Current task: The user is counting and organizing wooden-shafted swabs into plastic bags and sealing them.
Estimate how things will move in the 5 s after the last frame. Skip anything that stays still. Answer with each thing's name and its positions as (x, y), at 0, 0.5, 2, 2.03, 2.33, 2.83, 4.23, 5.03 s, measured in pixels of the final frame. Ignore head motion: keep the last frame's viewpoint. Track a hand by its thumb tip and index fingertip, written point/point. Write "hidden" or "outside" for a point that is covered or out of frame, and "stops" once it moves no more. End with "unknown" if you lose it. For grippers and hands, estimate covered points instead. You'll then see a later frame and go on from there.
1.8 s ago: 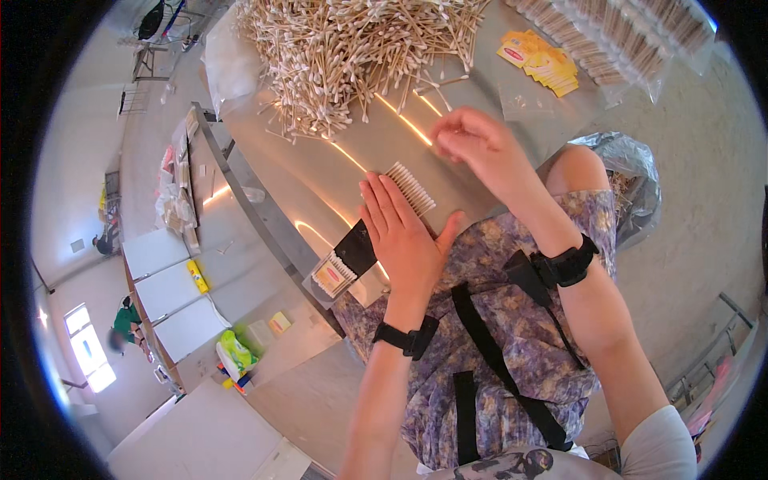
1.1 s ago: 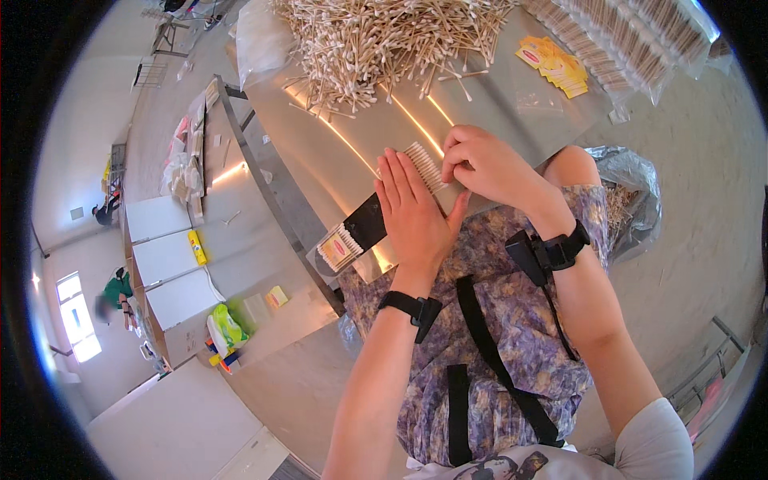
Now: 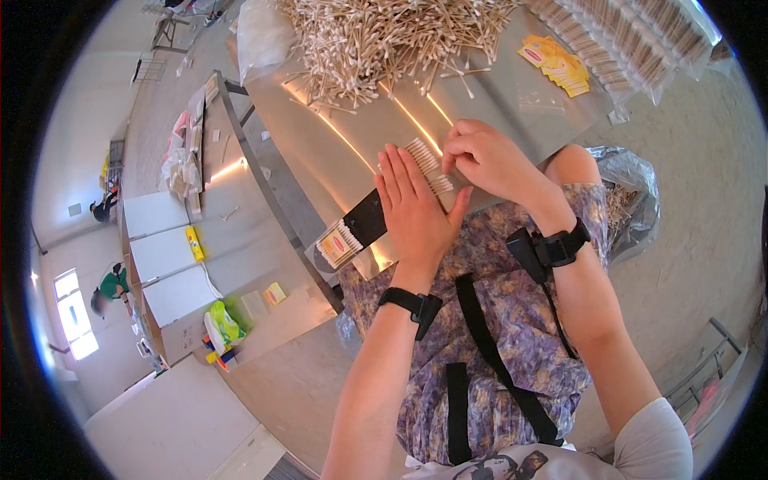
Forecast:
row of wooden cotton swabs: (422, 168) hidden (422, 169) (422, 169) (422, 169) (424, 170) (417, 183) (373, 213)
right hand: (462, 160)/(454, 168) (465, 171)/(461, 181) (459, 156)/(447, 158) (460, 156)/(447, 158) (456, 154)/(443, 154) (451, 149)/(442, 151) (433, 125)/(429, 107) (373, 187)/(357, 157)

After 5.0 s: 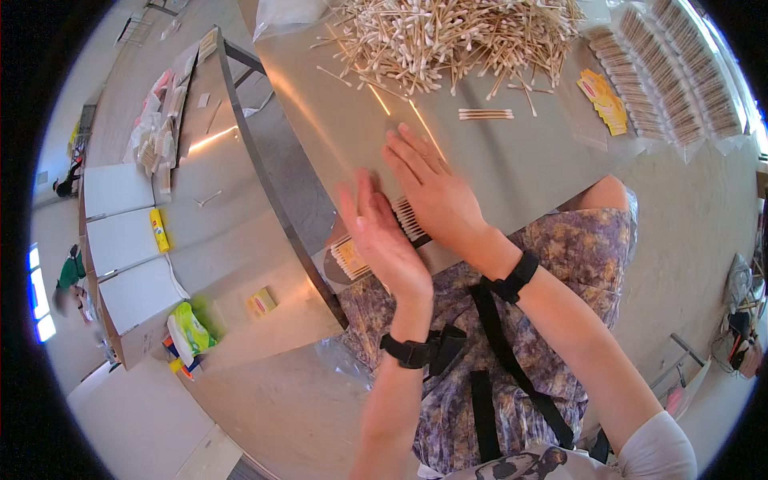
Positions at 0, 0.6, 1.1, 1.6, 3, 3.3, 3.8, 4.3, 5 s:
row of wooden cotton swabs: (409, 217) (403, 226) (387, 235) (380, 242) hidden hidden hidden hidden hidden
small plastic swab bag with yellow label: (349, 258) (349, 258) (365, 247) (368, 246) (363, 253) stops
small bunch of cotton swabs: (486, 114) (486, 114) (486, 114) (486, 114) (479, 147) (477, 186) hidden hidden hidden
handful of wooden cotton swabs: hidden hidden hidden hidden (415, 103) (439, 157) (461, 173) (454, 177) (459, 170)
left hand: (354, 217)/(343, 183) (372, 217)/(362, 179) (326, 225)/(332, 226) (335, 216)/(349, 232) (434, 108)/(405, 91) (454, 207)/(434, 181) (448, 193)/(441, 154) (448, 192)/(440, 171) (446, 183)/(438, 179)
right hand: (406, 186)/(392, 149) (401, 193)/(385, 160) (389, 199)/(371, 165) (379, 207)/(360, 174) (493, 156)/(489, 149) (490, 181)/(485, 177) (486, 176)/(481, 147) (485, 170)/(477, 161) (497, 167)/(492, 157)

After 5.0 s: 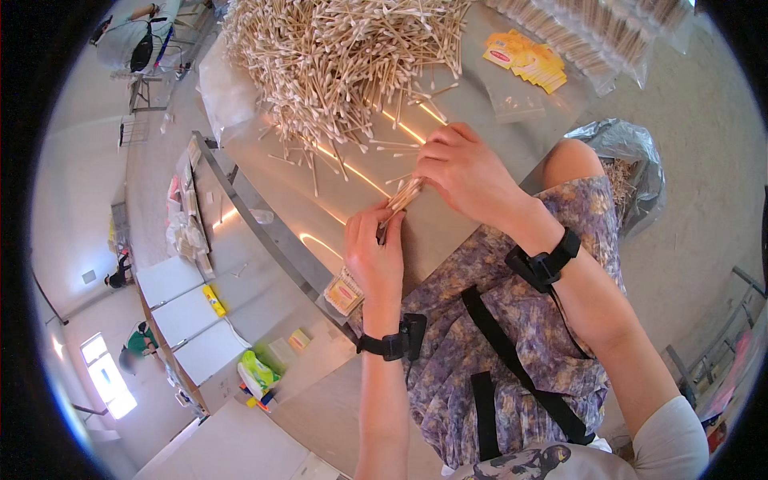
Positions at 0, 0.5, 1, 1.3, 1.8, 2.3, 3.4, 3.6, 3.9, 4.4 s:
handful of wooden cotton swabs: (401, 200) (391, 211) (407, 212) (419, 213) (413, 183) (413, 189) (420, 189) (424, 197) (425, 204) (423, 178)
left hand: (397, 214)/(388, 214) (388, 229)/(380, 230) (405, 230)/(397, 224) (422, 232)/(411, 219) (444, 183)/(384, 153) (450, 193)/(384, 167) (456, 194)/(389, 167) (461, 202)/(394, 175) (464, 221)/(391, 192) (458, 194)/(390, 163)
right hand: (438, 183)/(427, 176) (457, 144)/(449, 143) (450, 154)/(439, 148) (429, 184)/(423, 186) (451, 151)/(441, 148) (448, 152)/(438, 147) (449, 153)/(437, 148) (444, 157)/(434, 151) (447, 153)/(438, 148) (446, 148)/(438, 142)

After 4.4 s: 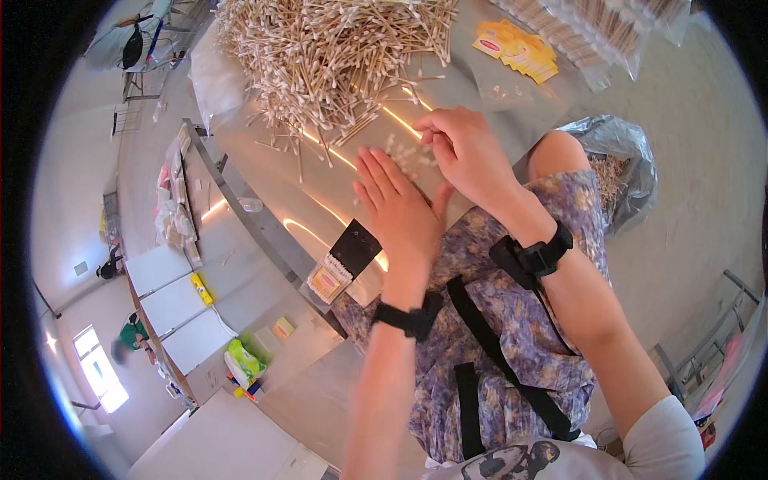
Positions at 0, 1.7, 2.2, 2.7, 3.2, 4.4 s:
handful of wooden cotton swabs: (408, 166) (392, 183) (394, 188) (394, 188) (396, 197) (409, 191)
left hand: (444, 182)/(375, 151) (327, 203)/(322, 178) (319, 200)/(323, 166) (311, 216)/(312, 179) (329, 209)/(331, 170) (449, 197)/(379, 168)
right hand: (432, 136)/(424, 129) (410, 126)/(384, 120) (416, 129)/(394, 120) (418, 126)/(392, 114) (419, 141)/(392, 132) (450, 181)/(445, 191)

